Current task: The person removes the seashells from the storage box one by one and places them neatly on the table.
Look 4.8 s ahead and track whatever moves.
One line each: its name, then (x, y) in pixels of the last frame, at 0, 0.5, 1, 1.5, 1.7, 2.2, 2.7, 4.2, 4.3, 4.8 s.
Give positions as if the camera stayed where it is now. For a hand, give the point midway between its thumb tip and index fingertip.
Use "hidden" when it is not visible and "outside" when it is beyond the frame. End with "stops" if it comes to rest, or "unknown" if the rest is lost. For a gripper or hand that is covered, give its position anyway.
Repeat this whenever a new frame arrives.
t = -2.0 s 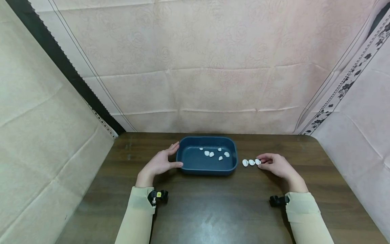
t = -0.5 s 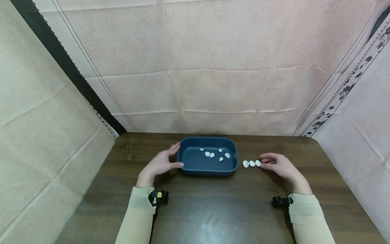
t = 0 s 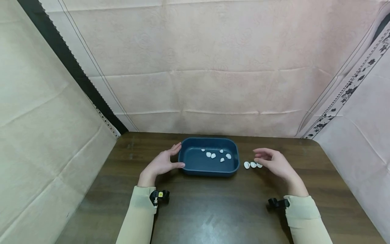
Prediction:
white seashell: (208, 155) (208, 155) (208, 155) (209, 158) (208, 158) (206, 160) hidden (204, 161) stops
right hand: (253, 156) (212, 152) (205, 154) (206, 156) (206, 157) (203, 159) (202, 157) (203, 162) stops

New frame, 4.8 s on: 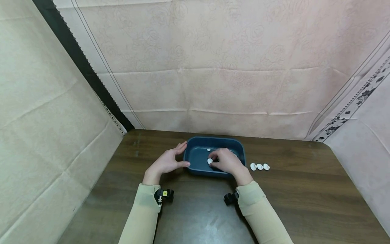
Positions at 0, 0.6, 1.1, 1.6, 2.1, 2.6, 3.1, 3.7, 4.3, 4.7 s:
white seashell: (210, 161) (221, 147) (238, 147) (260, 155) (274, 162) (274, 165) stops
right hand: (208, 162) (219, 148) (236, 148) (258, 155) (271, 163) (271, 166) stops

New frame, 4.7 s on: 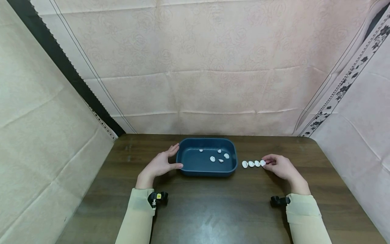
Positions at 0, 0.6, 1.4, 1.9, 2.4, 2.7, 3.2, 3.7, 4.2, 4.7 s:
right hand: (261, 164) (261, 163) (262, 159) (256, 153) (236, 155) (223, 154) (207, 150) (207, 153) (207, 157) (208, 160)

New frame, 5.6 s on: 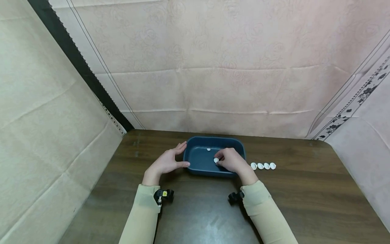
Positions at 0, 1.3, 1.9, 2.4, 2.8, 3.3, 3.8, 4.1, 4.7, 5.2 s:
white seashell: (216, 160) (226, 147) (251, 151) (266, 156) (278, 159) (279, 163) stops
right hand: (214, 160) (224, 149) (249, 152) (264, 157) (275, 159) (276, 165) stops

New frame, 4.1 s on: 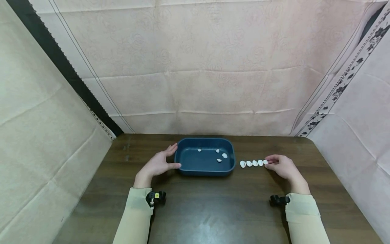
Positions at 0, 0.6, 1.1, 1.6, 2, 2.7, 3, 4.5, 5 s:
white seashell: (224, 156) (224, 156) (224, 156) (224, 156) (224, 156) (224, 156) hidden (209, 161) (208, 161)
right hand: (264, 163) (264, 163) (264, 163) (264, 164) (265, 163) (227, 152) (209, 148) (204, 160) (204, 161)

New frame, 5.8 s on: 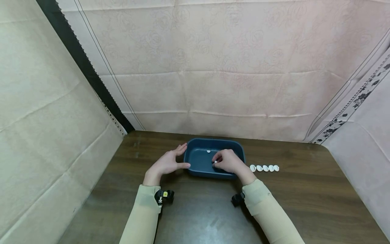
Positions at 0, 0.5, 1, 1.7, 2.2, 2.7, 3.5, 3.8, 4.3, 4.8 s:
white seashell: (216, 162) (215, 163) (213, 164) (214, 156) (233, 147) (257, 150) (277, 156) (283, 160) (285, 165) (283, 167)
right hand: (211, 163) (210, 163) (211, 165) (210, 156) (229, 147) (254, 150) (275, 156) (281, 160) (283, 166) (281, 168)

